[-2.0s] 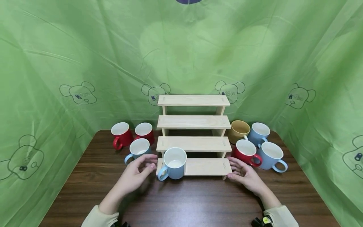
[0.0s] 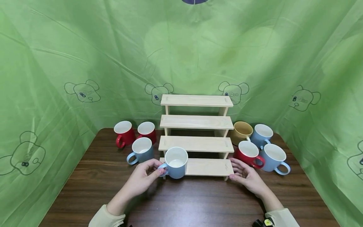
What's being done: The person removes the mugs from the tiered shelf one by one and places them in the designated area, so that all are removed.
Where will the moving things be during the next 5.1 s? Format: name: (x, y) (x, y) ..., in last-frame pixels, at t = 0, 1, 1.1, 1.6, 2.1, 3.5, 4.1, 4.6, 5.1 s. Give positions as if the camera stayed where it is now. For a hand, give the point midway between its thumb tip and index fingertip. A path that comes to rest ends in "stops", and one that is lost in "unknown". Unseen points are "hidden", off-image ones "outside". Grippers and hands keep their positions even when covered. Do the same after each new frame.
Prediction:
light blue mug: (176, 163) (177, 163) (176, 163) (177, 165) (173, 158) (109, 135) (107, 142) (108, 147) (113, 150)
left hand: (163, 171) (162, 170) (162, 170) (162, 171) (157, 166) (92, 148) (92, 154) (94, 159) (97, 162)

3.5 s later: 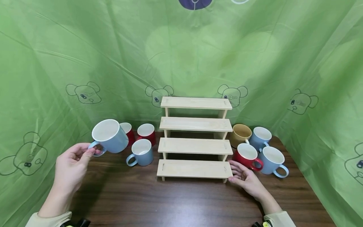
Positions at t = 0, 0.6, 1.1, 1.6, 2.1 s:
light blue mug: (109, 136) (107, 143) (109, 148) (113, 151) (116, 155)
left hand: (93, 149) (92, 155) (94, 160) (97, 162) (101, 164)

